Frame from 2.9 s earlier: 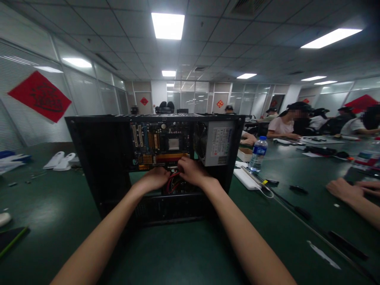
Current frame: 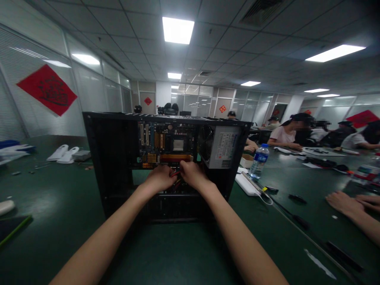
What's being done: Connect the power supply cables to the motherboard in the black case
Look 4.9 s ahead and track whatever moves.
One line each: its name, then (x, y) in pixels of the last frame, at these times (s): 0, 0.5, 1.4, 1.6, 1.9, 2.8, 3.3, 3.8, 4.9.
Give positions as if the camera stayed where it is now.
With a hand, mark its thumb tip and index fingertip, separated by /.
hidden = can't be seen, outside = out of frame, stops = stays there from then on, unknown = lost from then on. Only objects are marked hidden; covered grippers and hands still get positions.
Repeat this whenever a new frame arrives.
multicolored power cable bundle: (178, 180) (178, 180) (179, 179) (179, 179) (179, 179) (177, 188) (179, 188) (178, 187) (165, 197)
left hand: (175, 177)/(172, 182) (177, 178)/(171, 182) (175, 176)/(172, 174) (174, 176)/(173, 173) (175, 176)/(172, 174) (173, 181)/(175, 180) (177, 193)/(178, 193) (176, 190)/(178, 188) (166, 193)/(152, 198)
right hand: (183, 171)/(181, 171) (183, 171)/(180, 171) (184, 170)/(184, 170) (184, 169)/(184, 170) (184, 169)/(184, 170) (175, 177)/(169, 173) (177, 188)/(179, 193) (178, 187)/(180, 191) (165, 172)/(168, 179)

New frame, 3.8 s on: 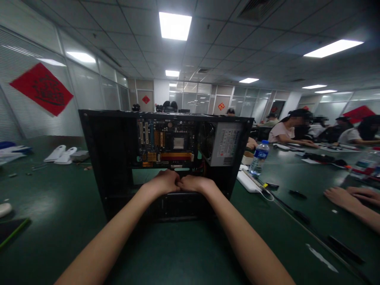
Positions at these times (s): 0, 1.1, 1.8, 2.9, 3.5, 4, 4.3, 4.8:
multicolored power cable bundle: (179, 186) (166, 196) (170, 199) (164, 177) (164, 177) (163, 177) (164, 177) (169, 176)
left hand: (178, 189)/(179, 187) (168, 192)/(153, 198) (159, 209)/(158, 208) (163, 178)/(156, 162) (163, 178)/(157, 162) (163, 179)/(157, 162) (162, 177)/(157, 162) (170, 182)/(166, 173)
right hand: (179, 185)/(181, 190) (166, 170)/(169, 178) (185, 161)/(186, 148) (196, 163)/(191, 160) (198, 165)/(191, 161) (198, 166)/(192, 161) (197, 166)/(192, 161) (172, 171)/(173, 169)

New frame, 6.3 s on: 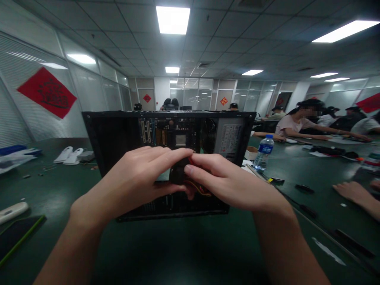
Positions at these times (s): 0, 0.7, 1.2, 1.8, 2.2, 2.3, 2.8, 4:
multicolored power cable bundle: (192, 185) (180, 172) (180, 169) (183, 182) (179, 175) (177, 178) (176, 179) (175, 174)
left hand: (180, 186)/(191, 155) (172, 176)/(175, 154) (168, 172)/(171, 152) (169, 170)/(171, 159) (177, 163)/(173, 174) (178, 165)/(174, 178) (175, 168)/(173, 177) (172, 160)/(169, 169)
right hand: (181, 170)/(185, 185) (168, 165)/(171, 170) (176, 158)/(166, 149) (173, 168)/(169, 168) (183, 163)/(181, 163) (182, 165)/(180, 165) (184, 165)/(181, 165) (184, 169)/(183, 165)

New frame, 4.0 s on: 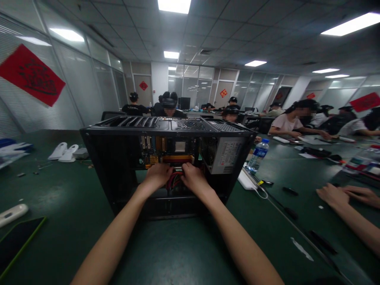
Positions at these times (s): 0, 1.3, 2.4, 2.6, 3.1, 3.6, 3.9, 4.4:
left hand: (172, 168)/(169, 175) (175, 173)/(172, 178) (174, 173)/(171, 178) (174, 172)/(172, 177) (174, 172)/(173, 173) (175, 173)/(177, 173) stops

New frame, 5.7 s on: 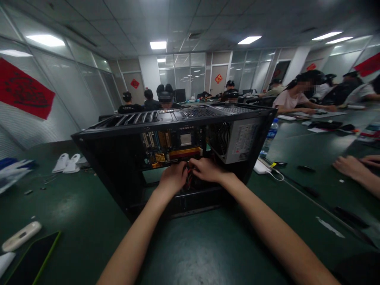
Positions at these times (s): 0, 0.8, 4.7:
black computer case: (177, 164) (177, 164) (113, 172)
right hand: (193, 170)/(191, 168) (192, 166)/(189, 166) (166, 171)/(164, 184)

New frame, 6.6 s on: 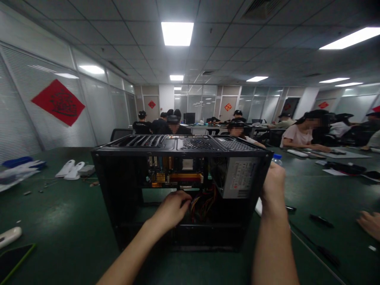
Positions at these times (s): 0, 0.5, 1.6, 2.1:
multicolored power cable bundle: (200, 207) (204, 203) (173, 242) (169, 225)
left hand: (190, 202)/(194, 203) (195, 195)/(194, 197) (174, 238)/(187, 207) (154, 222)/(157, 226)
right hand: (258, 150)/(256, 166) outside/(361, 223) (185, 230)/(175, 215) (185, 215)/(179, 201)

